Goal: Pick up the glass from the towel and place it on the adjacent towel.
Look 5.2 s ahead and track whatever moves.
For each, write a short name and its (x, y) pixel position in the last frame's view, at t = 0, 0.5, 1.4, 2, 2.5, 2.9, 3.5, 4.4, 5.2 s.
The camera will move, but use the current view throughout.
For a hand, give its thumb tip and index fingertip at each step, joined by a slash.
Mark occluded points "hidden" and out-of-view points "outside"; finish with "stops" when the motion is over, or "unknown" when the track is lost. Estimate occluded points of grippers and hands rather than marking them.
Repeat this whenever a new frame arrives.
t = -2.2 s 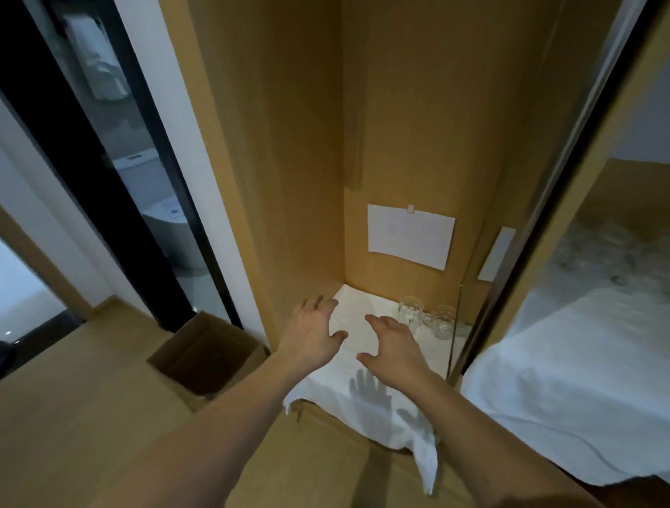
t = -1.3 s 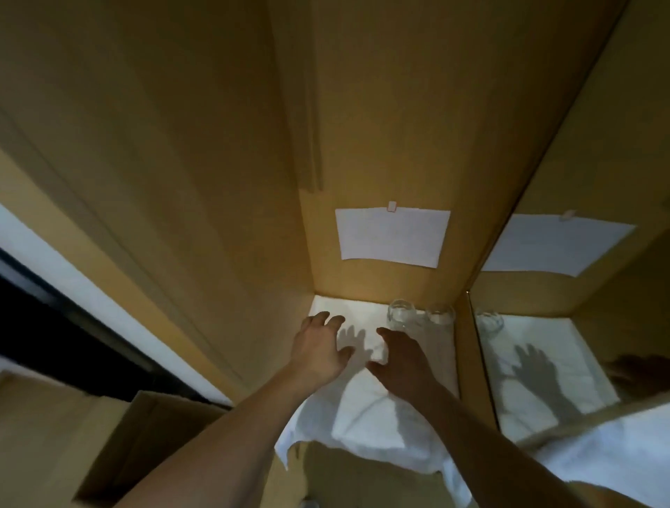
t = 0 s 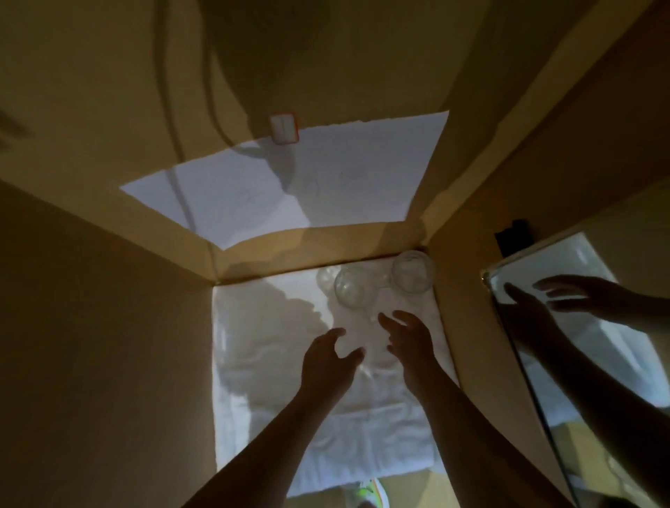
dimpled clear glass mug: (356, 287) (356, 287) (313, 355) hidden hidden hidden hidden hidden outside
dimpled clear glass mug: (412, 273) (412, 273) (406, 372) outside hidden hidden hidden hidden outside
left hand: (363, 345)/(345, 328) (368, 325)/(373, 314) (333, 394)/(333, 402) unknown
right hand: (376, 313)/(388, 311) (381, 276)/(371, 279) (419, 381)/(408, 408) unknown

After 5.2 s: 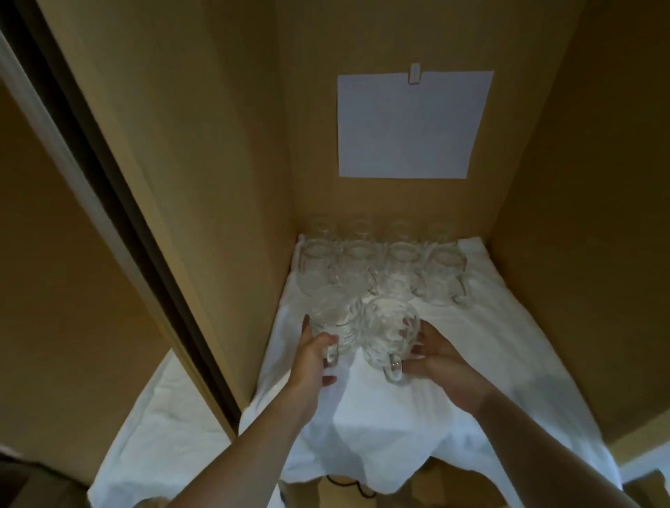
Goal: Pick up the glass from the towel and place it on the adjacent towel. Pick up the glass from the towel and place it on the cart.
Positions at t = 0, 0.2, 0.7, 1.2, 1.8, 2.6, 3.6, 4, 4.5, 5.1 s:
dimpled clear glass mug: (335, 319) (334, 320) (333, 322) (323, 291) (316, 304) (317, 298) stops
dimpled clear glass mug: (389, 331) (388, 331) (384, 334) (412, 305) (365, 307) (355, 301) stops
left hand: (335, 336)/(321, 319) (324, 346)/(317, 328) (360, 354)/(326, 322) (342, 309)/(312, 280) (325, 297)/(317, 270) (326, 290)/(316, 262) (340, 347)/(321, 317) (319, 409)/(297, 375) (218, 490)/(194, 448) outside/(204, 457)
right hand: (393, 372)/(399, 326) (379, 376)/(391, 329) (388, 377)/(398, 337) (419, 333)/(424, 292) (383, 309)/(346, 271) (365, 307)/(335, 263) (367, 372)/(354, 320) (341, 433)/(325, 371) outside/(238, 435) outside/(247, 457)

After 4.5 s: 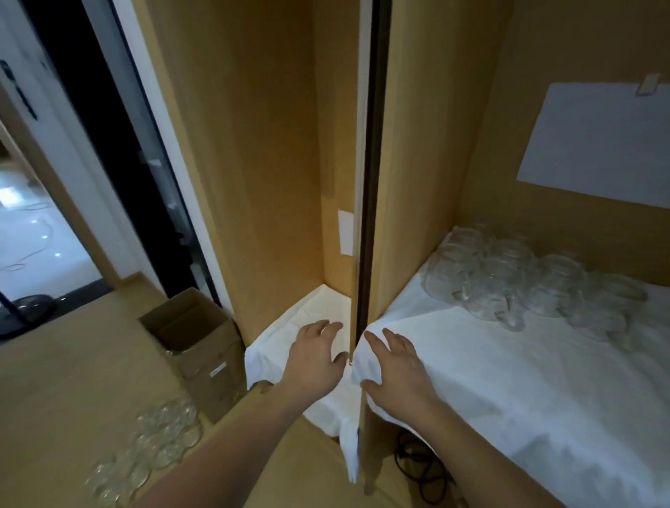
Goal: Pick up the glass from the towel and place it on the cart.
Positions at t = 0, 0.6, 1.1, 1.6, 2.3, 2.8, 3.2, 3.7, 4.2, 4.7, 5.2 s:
dimpled clear glass mug: (477, 235) (477, 235) (477, 235) (477, 235) (476, 230) (480, 219) (500, 187) (554, 142) (594, 213) outside hidden
dimpled clear glass mug: (518, 240) (518, 240) (518, 240) (518, 240) (514, 240) (518, 231) (571, 184) outside outside hidden hidden
left hand: (346, 348)/(339, 318) (344, 352)/(347, 322) (450, 291)/(455, 265) (498, 223)/(495, 211) (505, 223)/(493, 219) (507, 214)/(498, 206) (525, 185)/(504, 168) (540, 132)/(542, 141) (581, 200)/(606, 218) unknown
right hand: (359, 373)/(368, 324) (350, 384)/(370, 339) (451, 321)/(477, 282) (515, 243)/(533, 217) (501, 241)/(510, 226) (507, 236)/(512, 222) (555, 184)/(579, 161) outside outside unknown

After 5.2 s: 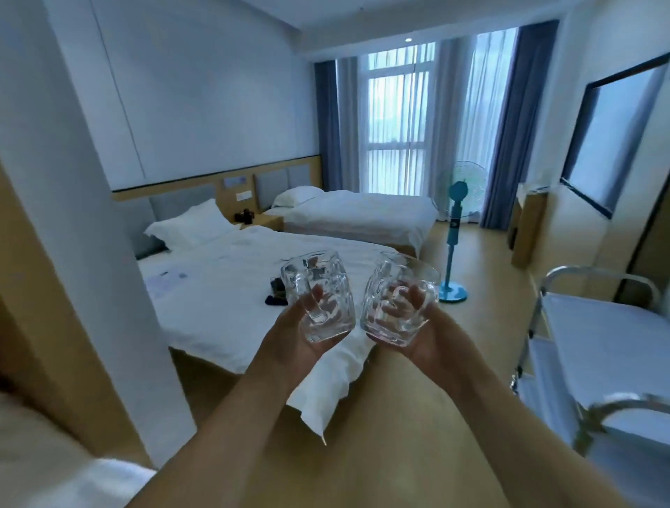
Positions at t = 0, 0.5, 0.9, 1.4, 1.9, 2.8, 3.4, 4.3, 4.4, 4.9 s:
dimpled clear glass mug: (319, 296) (447, 287) (467, 254) (476, 243) (519, 230) (553, 238) (573, 266) (634, 297) (636, 298) (645, 302)
dimpled clear glass mug: (399, 299) (517, 308) (513, 268) (506, 249) (561, 241) (579, 255) (596, 288) (659, 308) (658, 308) (664, 306)
left hand: (332, 294)/(341, 287) (458, 284)/(459, 287) (475, 252)/(484, 257) (480, 239)/(489, 246) (521, 222)/(531, 232) (557, 233)/(565, 242) (579, 262)/(583, 270) (629, 302)/(637, 298) (630, 304)/(640, 299) (636, 308)/(652, 302)
right hand: (405, 289)/(385, 283) (510, 299)/(499, 294) (510, 261)/(508, 261) (506, 247)/(507, 249) (564, 238)/(554, 235) (585, 254)/(587, 258) (602, 290)/(601, 293) (629, 311)/outside (628, 313)/outside (635, 314)/outside

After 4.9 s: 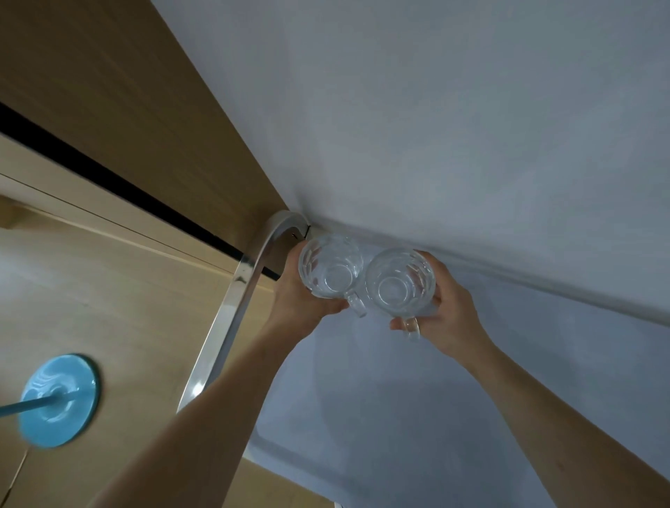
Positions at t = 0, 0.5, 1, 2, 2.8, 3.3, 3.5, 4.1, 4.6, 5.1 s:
right hand: (388, 332)/(407, 257) (386, 329)/(404, 260) (435, 339)/(453, 287) unknown

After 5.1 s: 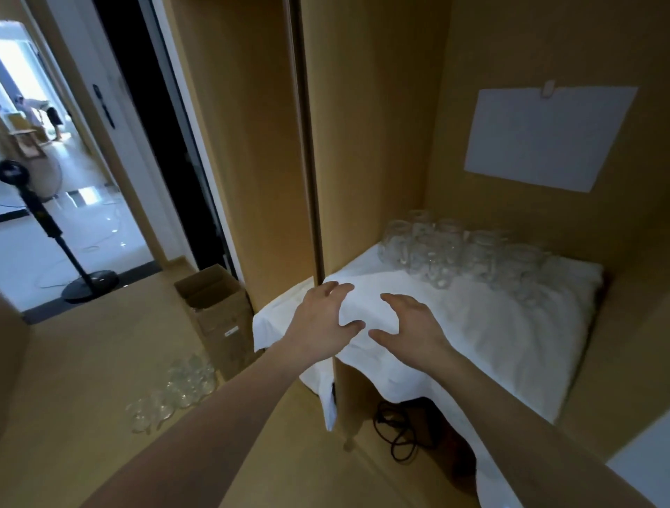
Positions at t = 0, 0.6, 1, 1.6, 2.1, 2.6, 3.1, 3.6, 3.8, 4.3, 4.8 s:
dimpled clear glass mug: hidden (496, 229) (496, 229) (496, 229) (498, 231) (505, 233) (510, 185) (466, 143) (444, 151) (436, 190) outside
dimpled clear glass mug: hidden (534, 239) (534, 239) (534, 239) (541, 243) (545, 247) (573, 195) (544, 165) (512, 176) (494, 225) hidden
left hand: (364, 318)/(352, 282) (383, 245)/(386, 220) (414, 244)/(422, 220) (488, 221)/(493, 201) (516, 234)/(514, 217) (517, 237)/(520, 222) (527, 176)/(522, 162) (450, 133)/(466, 141) (432, 135)/(452, 148) (427, 169)/(446, 180) outside
right hand: (368, 328)/(383, 292) (388, 261)/(413, 242) (420, 260)/(451, 245) (497, 229)/(524, 221) (514, 240)/(548, 227) (521, 250)/(548, 234) (542, 192)/(596, 174) (558, 155)/(551, 156) (520, 166)/(518, 169) (452, 227)/(510, 230) unknown

